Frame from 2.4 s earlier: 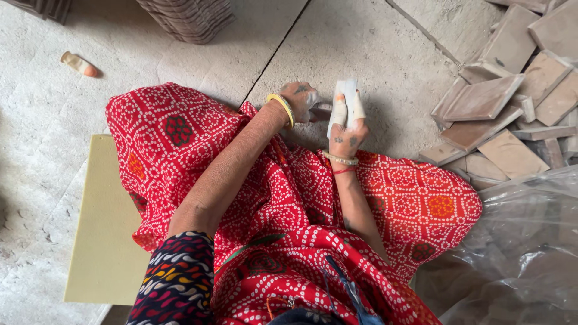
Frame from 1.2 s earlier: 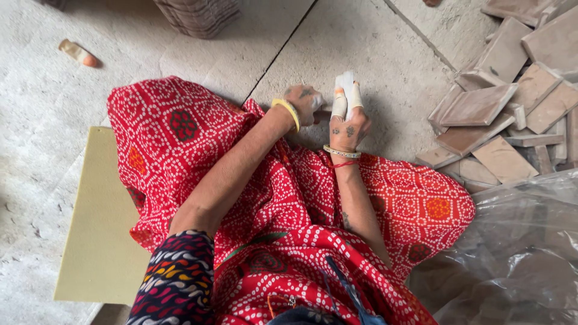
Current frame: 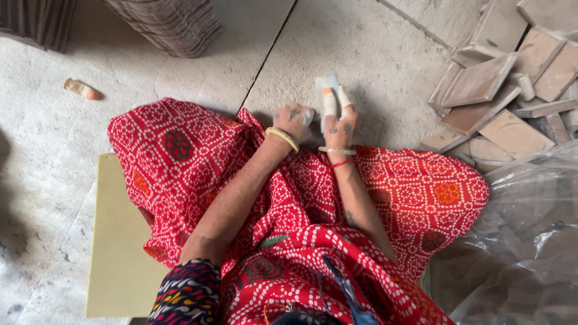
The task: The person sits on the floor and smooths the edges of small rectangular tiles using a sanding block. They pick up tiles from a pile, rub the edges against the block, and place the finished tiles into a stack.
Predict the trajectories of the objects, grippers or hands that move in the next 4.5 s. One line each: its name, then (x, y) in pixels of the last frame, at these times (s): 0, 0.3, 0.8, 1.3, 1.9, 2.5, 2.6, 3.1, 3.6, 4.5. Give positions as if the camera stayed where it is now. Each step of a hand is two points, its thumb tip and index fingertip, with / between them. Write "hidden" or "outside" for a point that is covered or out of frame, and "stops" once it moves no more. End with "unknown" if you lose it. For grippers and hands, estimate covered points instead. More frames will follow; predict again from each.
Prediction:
pale grey sanding block: (329, 100) (333, 104) (325, 104) (312, 96) (324, 89) (324, 92) (324, 89) (325, 92) (350, 98) (313, 92)
small brown rectangular tiles: (314, 125) (315, 124) (305, 121) (299, 120) (306, 113) (311, 117) (311, 116) (307, 115) (317, 107) (314, 118)
left hand: (307, 130)/(311, 121) (307, 129)/(310, 116) (309, 139)/(308, 108) (301, 138)/(315, 105) (303, 129)/(312, 98) (301, 128)/(321, 109) (300, 129)/(322, 108) (305, 132)/(320, 117) (322, 133)/(335, 100) (312, 134)/(320, 99)
right hand: (334, 95)/(343, 82) (334, 95)/(340, 83) (323, 101)/(331, 89) (313, 94)/(323, 83) (323, 89)/(335, 80) (322, 88)/(335, 73) (321, 91)/(332, 76) (324, 95)/(332, 95) (354, 97)/(362, 82) (320, 84)/(322, 78)

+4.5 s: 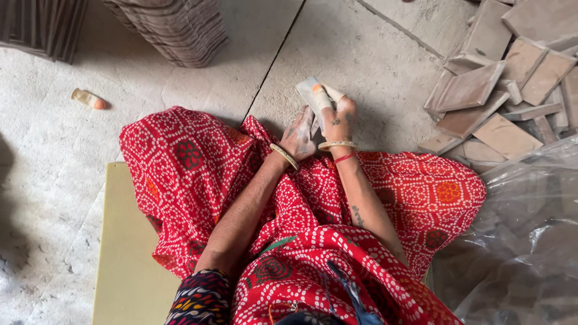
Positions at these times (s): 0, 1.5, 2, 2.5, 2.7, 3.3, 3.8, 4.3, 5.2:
pale grey sanding block: (315, 99) (321, 111) (331, 106) (328, 119) (324, 122) (324, 113) (324, 107) (324, 102) (331, 110)
small brown rectangular tiles: (314, 125) (311, 132) (312, 129) (301, 116) (301, 114) (298, 113) (302, 112) (302, 115) (309, 116)
left hand: (313, 140)/(320, 106) (306, 145)/(308, 128) (313, 139)/(315, 125) (296, 128)/(300, 115) (295, 126)/(299, 114) (289, 127)/(290, 112) (294, 130)/(300, 112) (294, 127)/(300, 110) (298, 126)/(301, 113)
right hand: (322, 91)/(323, 86) (327, 108)/(332, 97) (334, 111)/(342, 100) (327, 122)/(335, 108) (324, 123)/(328, 112) (325, 112)/(322, 109) (320, 105)/(325, 97) (323, 106)/(329, 92) (330, 105)/(330, 97)

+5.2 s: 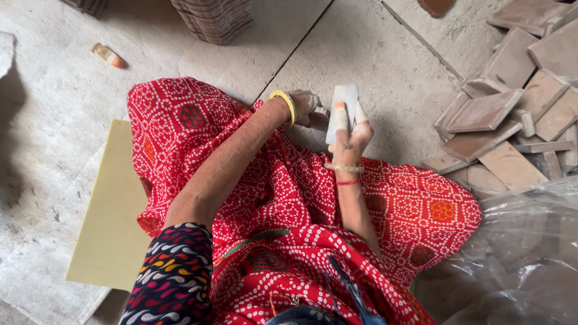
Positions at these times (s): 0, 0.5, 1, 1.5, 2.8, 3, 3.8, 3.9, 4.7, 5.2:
pale grey sanding block: (342, 112) (331, 110) (329, 109) (314, 116) (350, 117) (343, 117) (334, 117) (344, 118) (341, 119) (323, 120)
small brown rectangular tiles: (320, 116) (316, 116) hidden hidden (319, 134) (321, 137) (315, 139) (318, 139) stops
left hand: (307, 124)/(313, 112) (313, 130)/(318, 114) (318, 144)/(313, 140) (307, 145)/(302, 142) (316, 144)/(321, 134) (316, 145)/(325, 129) (321, 148)/(324, 137) (320, 148)/(325, 138) (324, 152)/(327, 144) (314, 150)/(310, 146)
right hand: (341, 106)/(343, 99) (331, 119)/(339, 100) (333, 109)/(336, 103) (324, 118)/(330, 112) (354, 108)/(354, 103) (348, 126)/(350, 114) (337, 126)/(343, 117) (345, 129)/(354, 119) (343, 126)/(350, 119) (326, 119)/(330, 114)

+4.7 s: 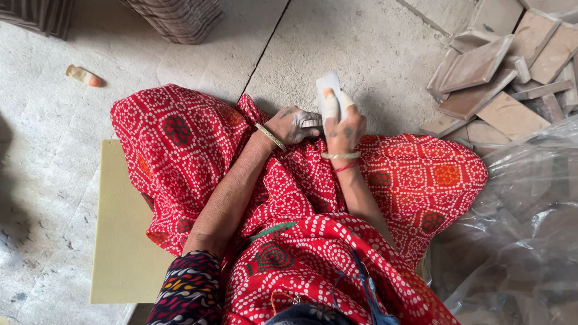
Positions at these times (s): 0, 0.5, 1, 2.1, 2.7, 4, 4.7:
pale grey sanding block: (331, 97) (312, 102) (323, 88) (333, 81) (305, 96) (331, 72) (318, 81)
small brown rectangular tiles: (312, 124) (314, 122) (316, 120) (318, 114) hidden (313, 111) (308, 113)
left hand: (319, 134)/(321, 125) (309, 134)/(305, 130) (315, 128)/(316, 109) (317, 124)/(321, 105) (316, 131)/(318, 117) (308, 128)/(317, 102) (312, 122)/(316, 101)
right hand: (334, 104)/(340, 96) (315, 100)/(318, 95) (328, 89)/(332, 87) (338, 78)/(341, 74) (314, 102)/(315, 89) (338, 77)/(340, 65) (324, 84)/(330, 74)

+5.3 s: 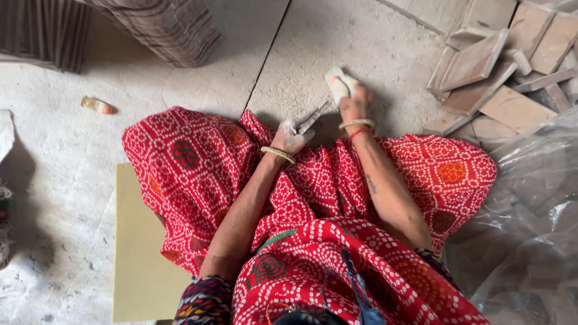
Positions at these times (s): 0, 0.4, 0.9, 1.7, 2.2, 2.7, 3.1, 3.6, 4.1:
pale grey sanding block: (339, 87) (326, 102) (314, 98) (310, 94) (331, 89) (315, 99) (318, 105) (320, 100) (327, 89)
small brown rectangular tiles: (311, 118) (308, 124) (297, 126) (299, 116) (303, 106) (306, 109) stops
left hand: (312, 133)/(316, 109) (309, 136)/(317, 110) (296, 138)/(304, 116) (298, 128)/(307, 107) (300, 114)/(305, 98) (309, 115)/(308, 107) (312, 124)/(309, 108) (304, 119)/(310, 98) (304, 127)/(308, 106)
right hand: (344, 89)/(346, 75) (336, 97)/(335, 85) (316, 102)/(320, 100) (321, 110)/(329, 90) (332, 90)/(340, 81) (322, 118)/(321, 107) (332, 114)/(329, 107) (319, 107)/(324, 89) (330, 97)/(337, 88)

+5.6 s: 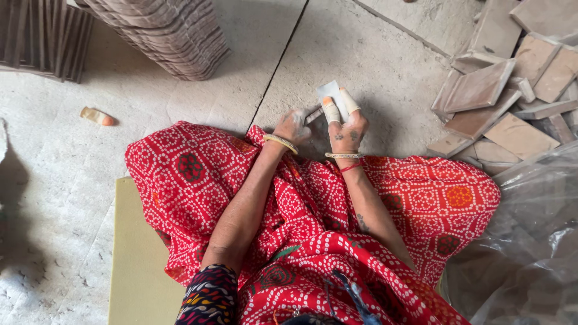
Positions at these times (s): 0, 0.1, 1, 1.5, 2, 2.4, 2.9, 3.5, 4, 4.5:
pale grey sanding block: (334, 101) (333, 105) (338, 86) (333, 95) (328, 98) (335, 85) (343, 92) (327, 95) (319, 124) (297, 105)
small brown rectangular tiles: (313, 116) (313, 118) (318, 117) (317, 118) (317, 121) (318, 117) (325, 118) (315, 116) (293, 107) (320, 98)
left hand: (302, 128)/(320, 102) (303, 128)/(321, 107) (308, 136)/(316, 108) (309, 134)/(315, 108) (312, 138)/(314, 117) (313, 135)/(313, 117) (323, 133)/(325, 110) (321, 135)/(321, 89) (257, 81)/(298, 81) (261, 91)/(311, 85)
right hand: (334, 109)/(341, 94) (330, 104)/(341, 94) (330, 92)/(340, 82) (330, 94)/(339, 81) (325, 104)/(333, 96) (330, 90)/(339, 92) (339, 88)/(339, 85) (328, 101)/(331, 91) (320, 118)/(324, 105) (291, 121)/(304, 90)

